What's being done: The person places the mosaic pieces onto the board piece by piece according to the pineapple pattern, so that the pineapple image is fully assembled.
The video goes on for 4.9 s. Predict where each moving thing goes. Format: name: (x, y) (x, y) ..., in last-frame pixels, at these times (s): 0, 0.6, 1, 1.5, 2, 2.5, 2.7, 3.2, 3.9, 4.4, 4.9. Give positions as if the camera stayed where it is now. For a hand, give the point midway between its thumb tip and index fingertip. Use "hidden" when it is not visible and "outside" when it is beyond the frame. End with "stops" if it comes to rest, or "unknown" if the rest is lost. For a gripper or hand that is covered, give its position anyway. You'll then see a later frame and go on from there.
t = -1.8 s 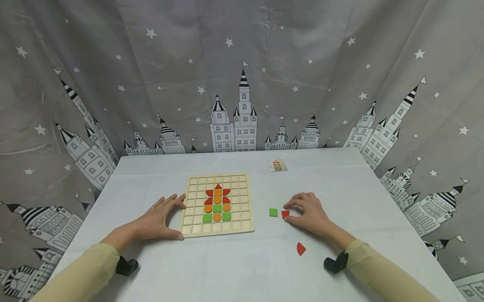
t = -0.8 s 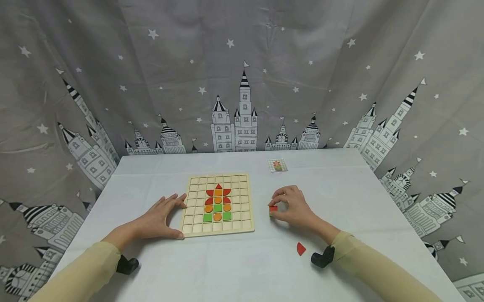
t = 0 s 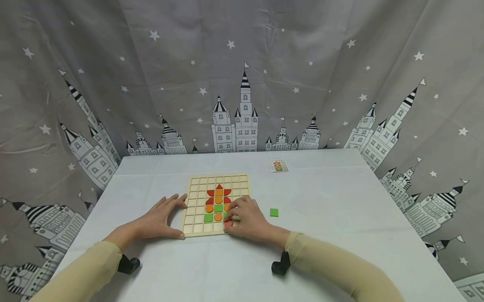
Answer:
green square mosaic piece: (274, 212) (274, 212) (274, 212) (274, 212) (274, 212) (274, 213) (274, 212) (265, 209) (223, 222) (218, 225) (217, 226)
right hand: (217, 224) (219, 222) (241, 211) (266, 210) (267, 213) (268, 212) (268, 212) (258, 209) (217, 222) (213, 225) (213, 224)

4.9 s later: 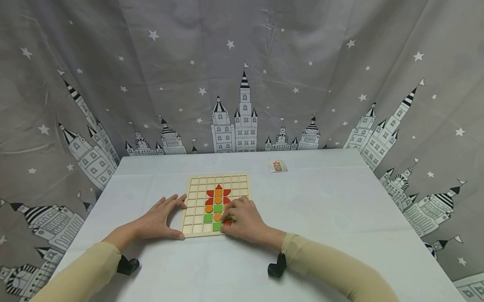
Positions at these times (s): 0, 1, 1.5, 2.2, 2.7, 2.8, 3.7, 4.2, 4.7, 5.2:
red quarter-circle mosaic piece: (301, 248) (301, 248) (301, 248) (282, 235) (282, 234) (282, 234) (235, 223) (209, 227) (208, 226) hidden
right hand: (213, 225) (277, 231) (292, 248) (276, 235) (275, 235) (275, 235) (229, 223) (203, 226) (202, 227) unknown

